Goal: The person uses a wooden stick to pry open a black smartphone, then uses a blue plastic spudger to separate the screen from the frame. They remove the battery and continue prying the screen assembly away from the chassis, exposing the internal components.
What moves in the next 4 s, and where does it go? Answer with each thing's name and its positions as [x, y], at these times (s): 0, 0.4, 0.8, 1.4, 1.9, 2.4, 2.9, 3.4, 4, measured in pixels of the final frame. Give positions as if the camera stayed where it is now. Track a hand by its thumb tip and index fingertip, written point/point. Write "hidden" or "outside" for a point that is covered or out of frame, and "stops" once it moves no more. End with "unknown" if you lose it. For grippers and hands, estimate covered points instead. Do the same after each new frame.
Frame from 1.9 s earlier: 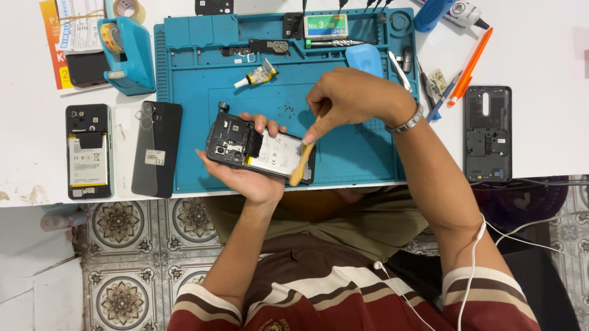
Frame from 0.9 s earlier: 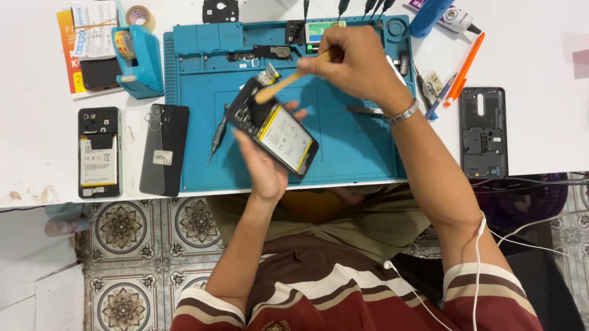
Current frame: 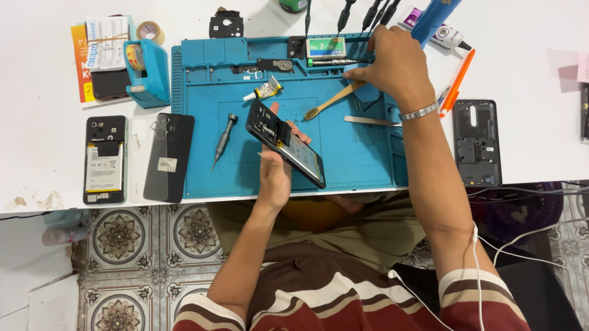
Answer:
black smartphone with open back: [286, 144] [298, 153] [275, 144] [267, 149] [241, 167] [256, 167] [259, 162] [268, 156] [269, 153]
wooden brush stick: [335, 98] [349, 108] [361, 97] stops
blue plastic spudger: [357, 74] [357, 74] [345, 75] [302, 100] [281, 120] [276, 137] [273, 146] [286, 134] [281, 134]
left hand: [264, 156]/[274, 105] [319, 163]/[297, 148] [284, 142]/[288, 123] [237, 152]/[261, 127] [197, 163]/[234, 143] [236, 143]/[246, 149] [221, 146]/[252, 142] [236, 142]/[262, 140] [237, 142]/[265, 139]
right hand: [348, 76]/[375, 52] [353, 77]/[373, 65] [338, 87]/[344, 60] [289, 112]/[304, 100] [275, 118]/[280, 116] [271, 150]/[269, 148] [268, 157]/[267, 154] [280, 149]/[283, 144] [276, 146]/[272, 143]

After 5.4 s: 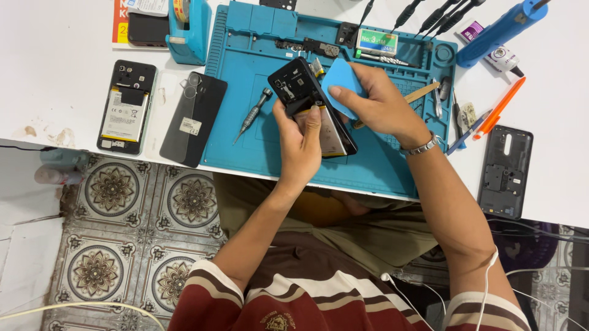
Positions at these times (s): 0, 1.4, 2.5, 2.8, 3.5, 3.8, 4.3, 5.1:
black smartphone with open back: [313, 108] [322, 78] [300, 122] [297, 120] [278, 115] [262, 115] [273, 105] [266, 123]
blue plastic spudger: [343, 87] [362, 60] [337, 97] [335, 102] [323, 142] [308, 146] [327, 114] [324, 108]
white battery with yellow edges: [329, 134] [306, 131] [300, 143] stops
left hand: [315, 112]/[296, 90] [296, 100]/[286, 75] [300, 118]/[304, 118] [297, 116]/[302, 116] [266, 108]/[282, 123] [249, 111]/[271, 115] [268, 109]/[271, 100] [221, 123]/[258, 91]
right hand: [331, 93]/[331, 92] [334, 73]/[351, 55] [329, 93]/[322, 98] [323, 100]/[319, 107] [308, 146]/[331, 160] [297, 145]/[319, 162] [319, 105]/[333, 130] [313, 103]/[328, 124]

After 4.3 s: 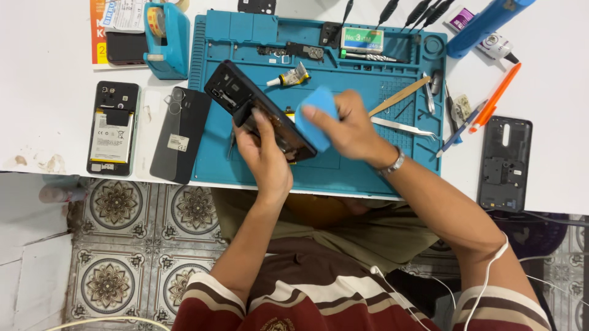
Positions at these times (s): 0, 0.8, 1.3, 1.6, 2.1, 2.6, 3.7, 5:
black smartphone with open back: [261, 112] [256, 130] [257, 111] [246, 104] [240, 114] [238, 117] [253, 127] [271, 138]
blue plastic spudger: [317, 118] [313, 111] [310, 75] [316, 90] [318, 91] [312, 98] [329, 83] [310, 121]
left hand: [256, 117]/[259, 107] [209, 134]/[245, 99] [243, 115]/[232, 96] [255, 111]/[226, 97] [262, 116]/[254, 106] [254, 116]/[251, 106] [264, 122]/[253, 109] [291, 125]/[284, 115]
right hand: [307, 109]/[324, 133] [301, 107]/[319, 126] [314, 82]/[293, 70] [327, 104]/[302, 58] [312, 93]/[306, 61] [305, 102]/[305, 56] [326, 77]/[321, 61] [300, 126]/[309, 122]

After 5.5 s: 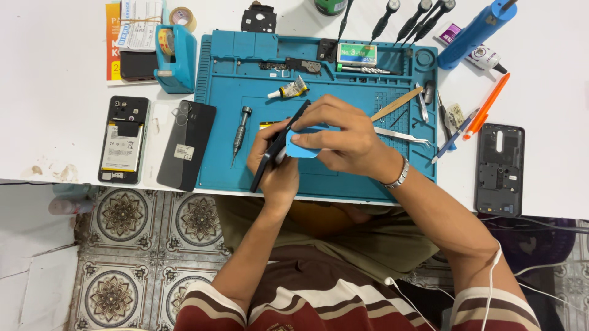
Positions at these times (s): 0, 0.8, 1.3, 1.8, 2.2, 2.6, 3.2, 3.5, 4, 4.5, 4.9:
black smartphone with open back: [279, 146] [284, 145] [271, 153] [281, 146] [288, 143] [298, 141] [300, 148] [309, 151] [313, 153] [316, 156] [318, 157]
blue plastic spudger: [306, 143] [314, 145] [309, 133] [321, 106] [313, 117] [316, 126] [316, 140] [322, 129] [323, 123] [326, 126] [329, 127]
left hand: [301, 140]/[288, 124] [306, 140]/[294, 122] [289, 142]/[275, 134] [278, 138]/[265, 131] [289, 134]/[256, 105] [329, 148]/[281, 109] [338, 162]/[271, 114] [308, 149]/[267, 110] [320, 145]/[272, 99] [326, 149]/[277, 99] [324, 148]/[279, 98]
right hand: [300, 144]/[296, 140] [305, 143]/[305, 136] [316, 130]/[303, 124] [311, 114]/[317, 97] [303, 122]/[308, 104] [308, 129]/[313, 118] [305, 145]/[317, 135] [311, 137]/[323, 125] [313, 129]/[324, 115] [316, 130]/[322, 117] [319, 134]/[324, 123]

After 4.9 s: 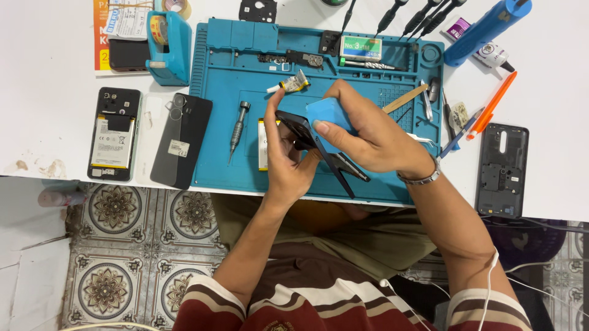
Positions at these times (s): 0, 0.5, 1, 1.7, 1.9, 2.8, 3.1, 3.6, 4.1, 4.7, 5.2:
black smartphone with open back: [318, 154] [315, 151] [321, 153] [324, 154] [324, 154] [284, 136] [291, 142] [299, 145] [287, 139] stops
blue plastic spudger: [331, 123] [327, 120] [334, 127] [337, 127] [332, 139] [313, 119] [316, 118] [319, 109] [313, 123] [308, 134] [311, 134]
left hand: [325, 144]/[279, 91] [324, 145]/[277, 103] [330, 148]/[287, 95] [335, 150]/[297, 91] [331, 150]/[302, 90] [286, 123]/[278, 110] [308, 145]/[302, 134] [309, 160]/[297, 127] [249, 142]/[245, 116] [241, 147]/[275, 123] [249, 153]/[271, 124]
right hand: [321, 131]/[326, 119] [319, 121]/[328, 118] [322, 133]/[329, 121] [327, 136]/[338, 127] [324, 145]/[336, 138] [304, 118]/[297, 103] [310, 113]/[302, 110] [305, 111]/[305, 96] [310, 159]/[307, 144] [308, 157]/[294, 145] [306, 161]/[291, 138]

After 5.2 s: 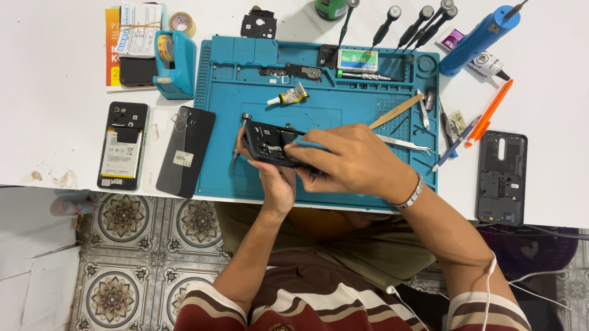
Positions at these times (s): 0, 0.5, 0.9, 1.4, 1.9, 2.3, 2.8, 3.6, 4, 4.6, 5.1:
black smartphone with open back: [287, 149] [290, 149] [288, 154] [288, 162] [289, 163] [291, 134] [304, 121] [307, 91] [304, 86] [315, 94] [314, 94]
blue plastic spudger: [311, 144] [312, 146] [317, 135] [338, 148] [335, 139] [337, 87] hidden hidden [357, 63] [365, 75] [363, 74]
left hand: [253, 163]/[274, 134] [262, 162]/[283, 133] [249, 163]/[272, 128] [230, 161]/[258, 125] [225, 157]/[270, 130] [255, 72]/[314, 96] [283, 61]/[328, 93] [278, 60]/[276, 44] [299, 73]/[274, 48] [326, 100]/[301, 76] [327, 97]/[303, 77]
right hand: [307, 170]/[291, 148] [302, 173]/[291, 151] [300, 185]/[300, 136] [299, 212]/[321, 153] [308, 215]/[322, 156] [294, 100]/[317, 77] [315, 86]/[336, 83] [334, 60]/[326, 48] [340, 54]/[342, 54] [358, 74]/[364, 62] [350, 72]/[359, 64]

